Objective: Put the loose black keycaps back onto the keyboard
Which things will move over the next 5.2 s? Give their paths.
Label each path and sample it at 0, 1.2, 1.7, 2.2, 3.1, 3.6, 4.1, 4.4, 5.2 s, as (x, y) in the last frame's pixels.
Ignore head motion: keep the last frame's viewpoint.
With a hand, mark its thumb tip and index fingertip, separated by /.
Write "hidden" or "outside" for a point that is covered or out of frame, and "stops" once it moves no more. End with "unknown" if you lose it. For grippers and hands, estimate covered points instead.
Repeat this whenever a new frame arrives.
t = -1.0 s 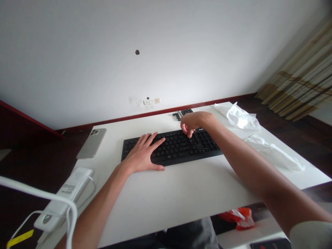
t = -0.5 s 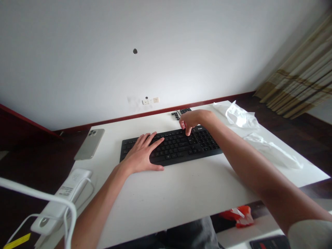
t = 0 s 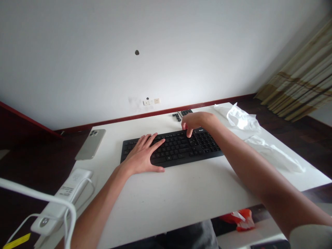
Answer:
black keycap: hidden hidden hidden hidden (175, 129) (175, 125) (183, 126) (187, 130) (185, 132)
right hand: (189, 138)/(184, 132) (177, 121)/(176, 118) unknown

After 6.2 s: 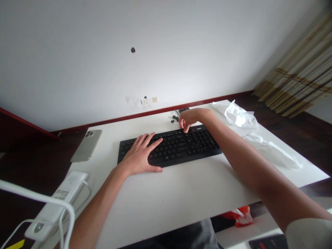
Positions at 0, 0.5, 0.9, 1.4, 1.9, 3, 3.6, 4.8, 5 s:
black keycap: (172, 121) (172, 121) (172, 121) (173, 122) (187, 127) (188, 130) stops
right hand: (186, 134)/(182, 130) (177, 119)/(171, 118) (175, 122)/(169, 121) (179, 123)/(173, 125) (190, 129)/(186, 128) (190, 133)/(187, 130) stops

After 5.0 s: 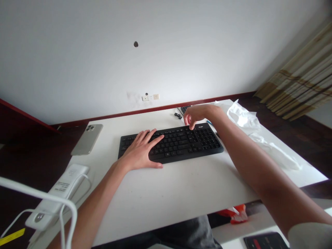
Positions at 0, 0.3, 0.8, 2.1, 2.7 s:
right hand: (192, 131)/(188, 127) (192, 130)/(187, 126) (191, 132)/(187, 128) (179, 117)/(178, 116) (178, 116)/(173, 117)

